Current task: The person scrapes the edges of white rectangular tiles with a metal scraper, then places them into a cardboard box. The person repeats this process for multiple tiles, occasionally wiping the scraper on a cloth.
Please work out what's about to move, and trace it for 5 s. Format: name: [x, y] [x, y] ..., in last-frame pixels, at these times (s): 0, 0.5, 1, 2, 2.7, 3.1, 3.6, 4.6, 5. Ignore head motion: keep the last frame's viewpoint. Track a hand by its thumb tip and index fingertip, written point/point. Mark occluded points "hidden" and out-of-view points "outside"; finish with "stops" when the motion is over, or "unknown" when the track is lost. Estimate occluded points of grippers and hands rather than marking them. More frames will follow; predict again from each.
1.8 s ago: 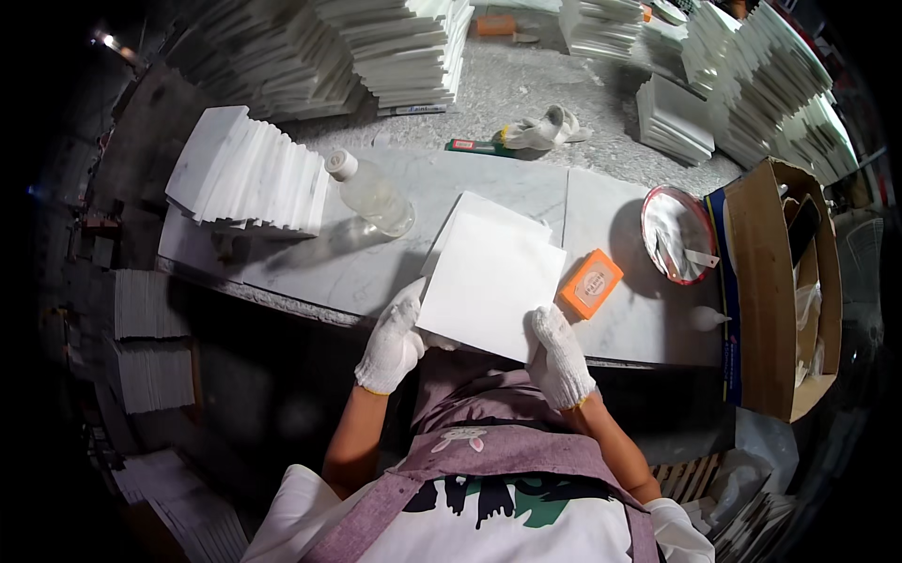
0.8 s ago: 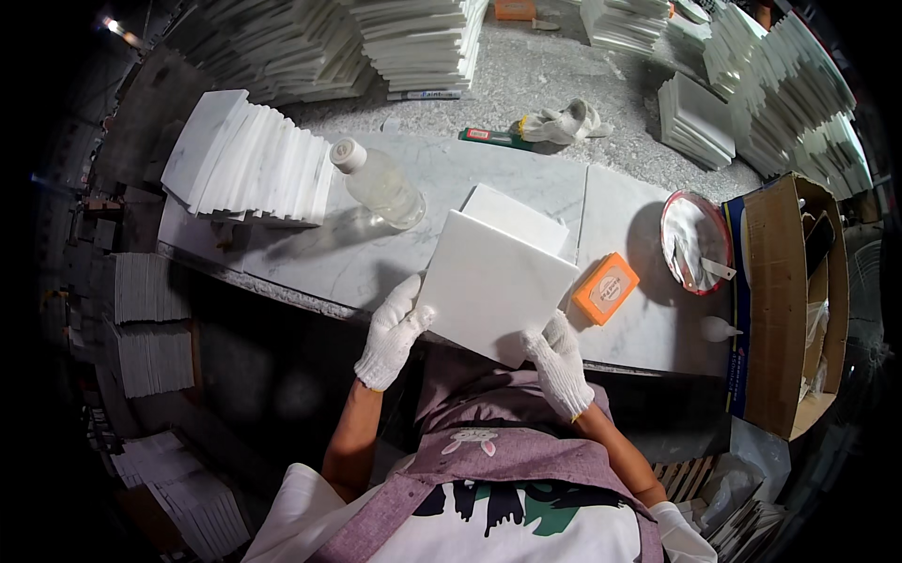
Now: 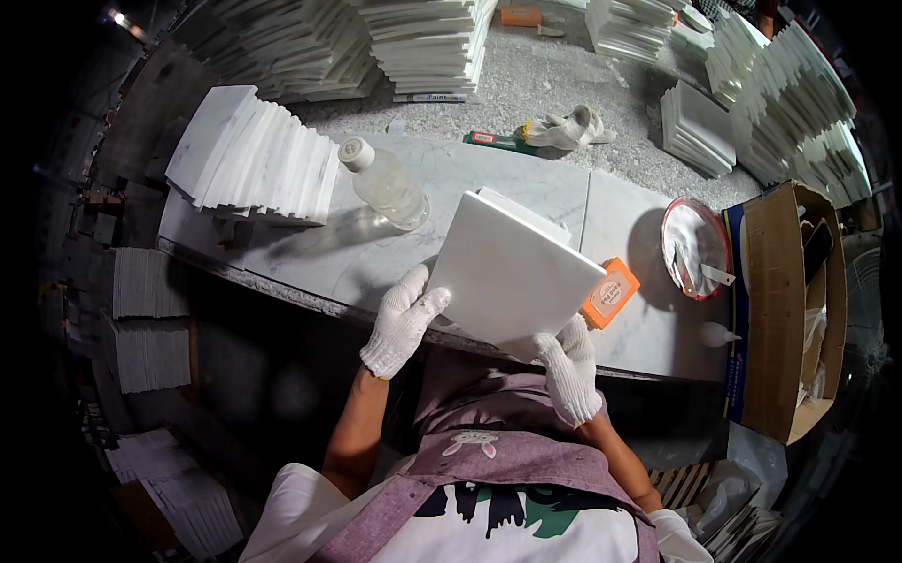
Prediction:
white square marble tile: [514, 276] [540, 267] [520, 279] [544, 259] [496, 235] [285, 110] [123, 69] [160, 111] [191, 127]
left hand: [450, 292]/[453, 265] [466, 290]/[471, 266] [420, 275]/[460, 263] [498, 338]/[476, 341] [460, 313]/[469, 306] [276, 204]/[295, 195] [138, 137]/[158, 130] [139, 147]/[147, 153] [166, 146]/[172, 155]
right hand: [538, 335]/[542, 311] [566, 338]/[571, 310] [572, 324]/[563, 291] [586, 321]/[586, 285] [552, 330]/[538, 301] [542, 372]/[513, 335] [558, 350]/[550, 314] [545, 347]/[532, 324] [548, 336]/[535, 316]

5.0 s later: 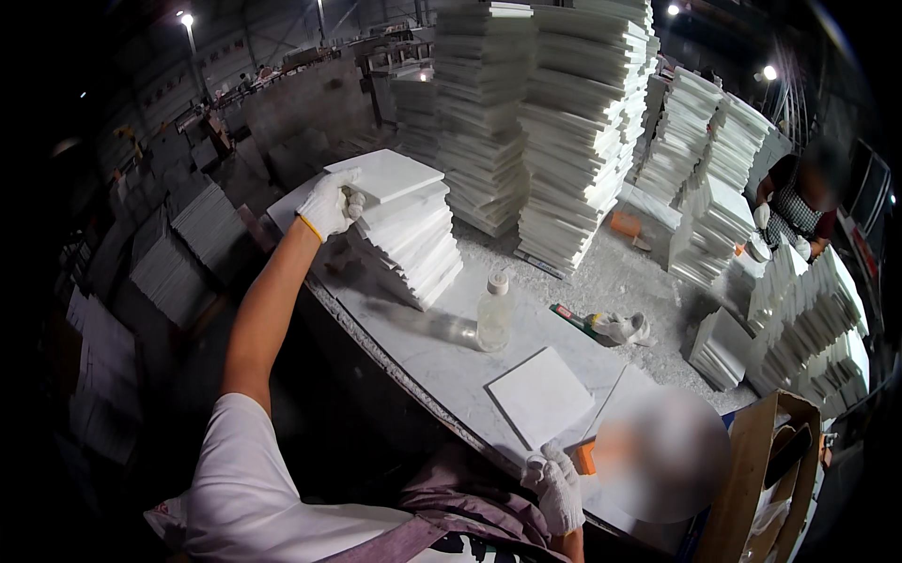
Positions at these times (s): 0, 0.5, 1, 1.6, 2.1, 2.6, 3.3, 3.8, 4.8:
left hand: [356, 169]/[355, 179] [356, 176]/[354, 193] [335, 153]/[343, 171] [503, 440]/[523, 415] [500, 439]/[516, 422] [506, 422]/[520, 405] [497, 428]/[514, 414] [495, 426]/[513, 414] [509, 414]/[519, 402]
right hand: [550, 463]/[545, 449] [549, 457]/[544, 447] [553, 470]/[548, 468] [621, 500]/[631, 490] [626, 478]/[633, 470] [621, 477]/[629, 467] [615, 482]/[626, 468] [613, 484]/[625, 468] [620, 475]/[631, 464]

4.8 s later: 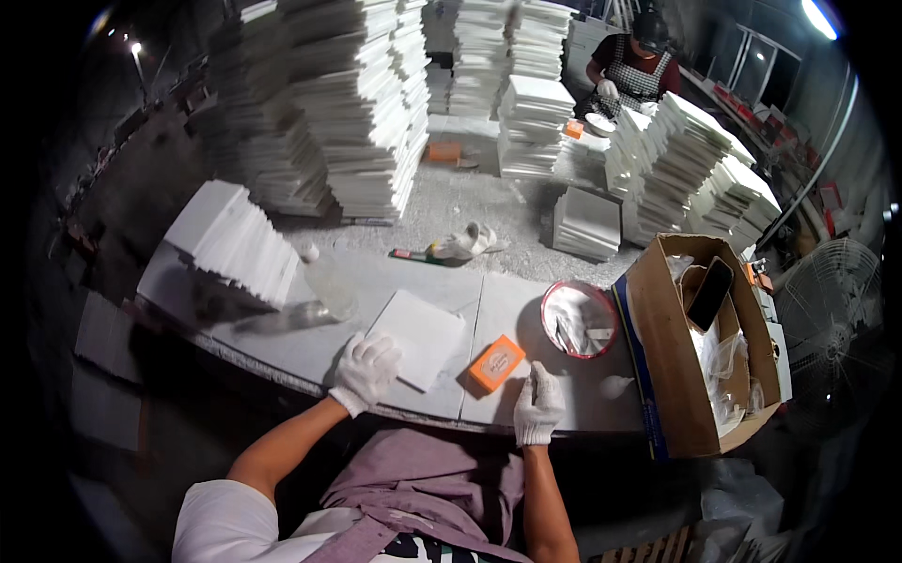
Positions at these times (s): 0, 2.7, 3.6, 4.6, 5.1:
white square marble tile: [414, 338] [414, 338] [414, 338] [414, 387] [409, 385]
left hand: [395, 368]/[398, 352] [397, 386]/[401, 369] [392, 362]/[382, 333] [409, 376]/[405, 344] [375, 389]/[366, 361]
right hand: [535, 380]/[539, 365] [772, 433]/[779, 423] [599, 384]/[603, 362] [454, 432]/[454, 434] [426, 417]/[426, 421]

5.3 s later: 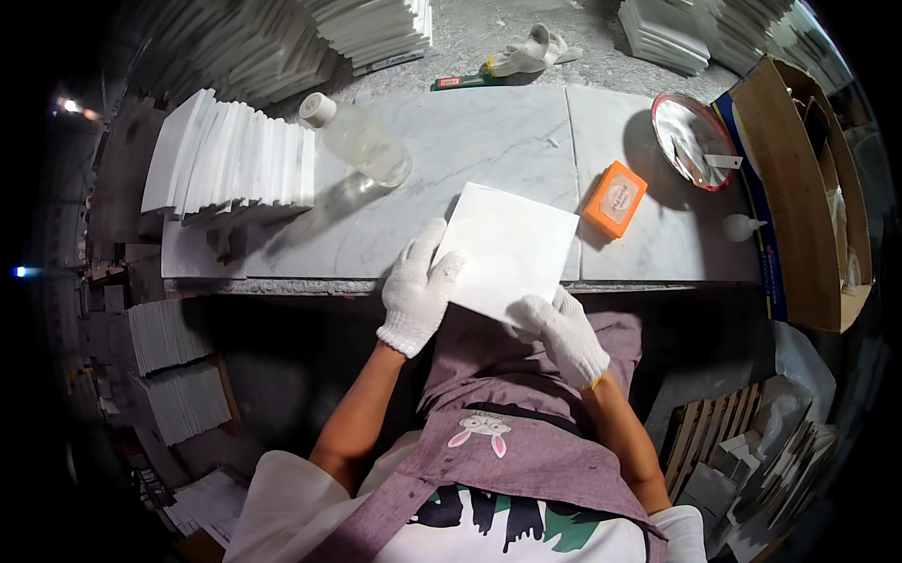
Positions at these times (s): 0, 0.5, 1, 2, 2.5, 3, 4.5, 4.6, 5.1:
white square marble tile: [506, 253] [536, 296] [532, 310] [541, 302] [520, 290] [511, 293] [493, 260] [502, 261] [610, 236]
left hand: [458, 260]/[437, 227] [510, 270]/[489, 221] [508, 267]/[496, 240] [498, 284]/[502, 282] [470, 259]/[483, 267] [457, 264]/[475, 268] [449, 236]/[465, 246] [457, 235]/[472, 247] [585, 181]/[585, 205]
right hand: [529, 300]/[521, 301] [542, 357]/[539, 343] [544, 362]/[539, 356] [557, 355]/[551, 346] [559, 326]/[548, 322] [561, 336]/[557, 327] [616, 209]/[615, 194] [631, 214]/[632, 199] [701, 193]/[720, 170]

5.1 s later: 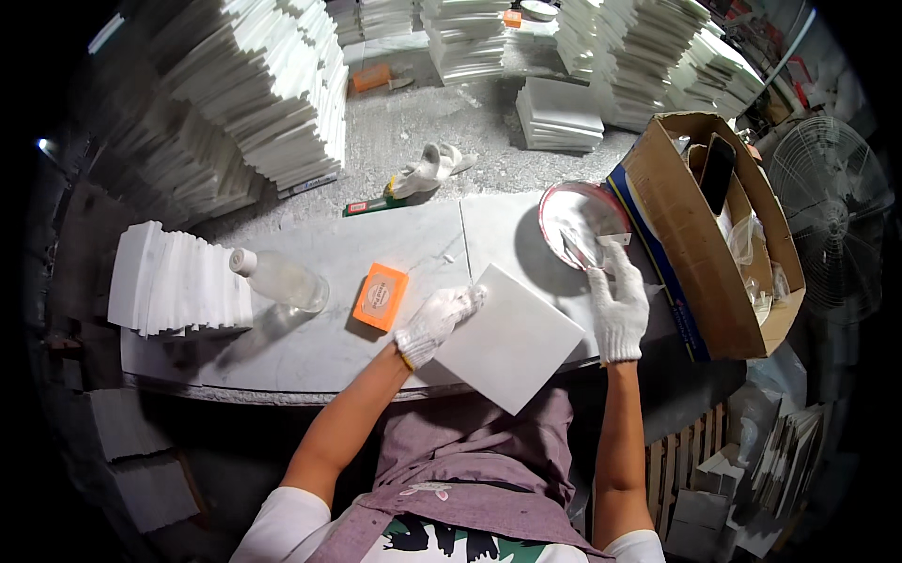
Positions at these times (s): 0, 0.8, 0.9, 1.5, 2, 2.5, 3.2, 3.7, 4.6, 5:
white square marble tile: [505, 338] [513, 306] stops
thin metal scraper blade: [576, 249] [582, 249] [582, 251] [579, 255] [565, 264] [562, 264] [565, 268] [591, 250] [550, 258] [551, 256]
left hand: [479, 291]/[483, 310] [506, 263]/[500, 272] stops
right hand: [594, 275]/[612, 248] [603, 272]/[603, 263] [601, 271]/[601, 263] [599, 273]/[598, 264] [590, 283]/[586, 273] [586, 283]/[583, 273] [590, 289]/[586, 279] [606, 276]/[610, 266] [578, 279]/[576, 267] [580, 279]/[578, 266]

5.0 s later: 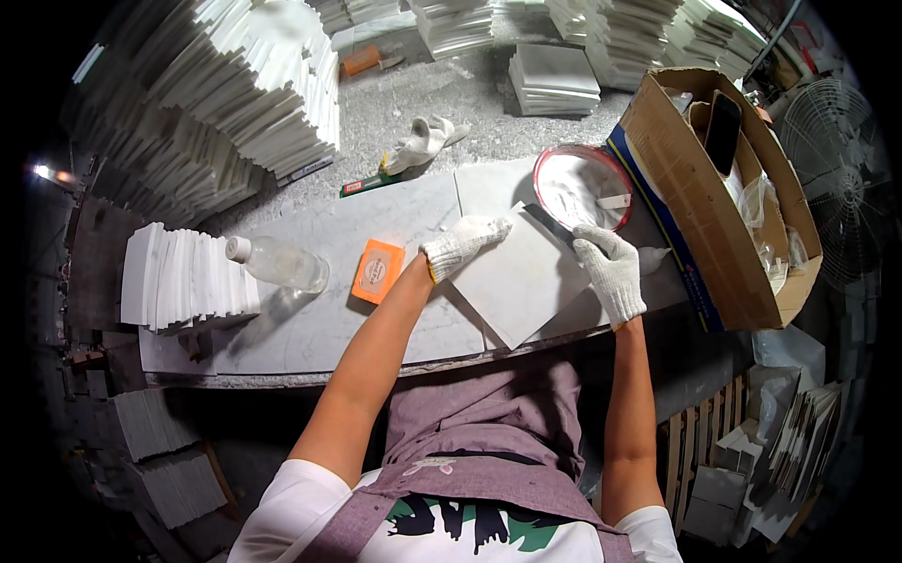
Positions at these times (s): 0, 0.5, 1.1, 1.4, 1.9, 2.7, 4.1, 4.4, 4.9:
thin metal scraper blade: [550, 222] [548, 224] [578, 210] [578, 207] [579, 206] [525, 226] [581, 214] stops
small white squeeze bottle with nozzle: [650, 259] [650, 259] [650, 259] [650, 259] [650, 259] [650, 259] [650, 259] [650, 259] [631, 262]
left hand: [509, 227]/[507, 239] [508, 231]/[508, 235] [514, 231]/[512, 241] [514, 228]/[508, 244] [510, 239]/[514, 243] [515, 251]/[510, 255] [515, 247]/[508, 257] stops
right hand: [581, 245]/[579, 231] [577, 246]/[577, 234] [596, 228]/[601, 218] [595, 224]/[599, 216] [609, 233]/[608, 221] [562, 237]/[555, 229] [632, 266]/[645, 256] [640, 265]/[664, 259] [629, 274]/[638, 247]

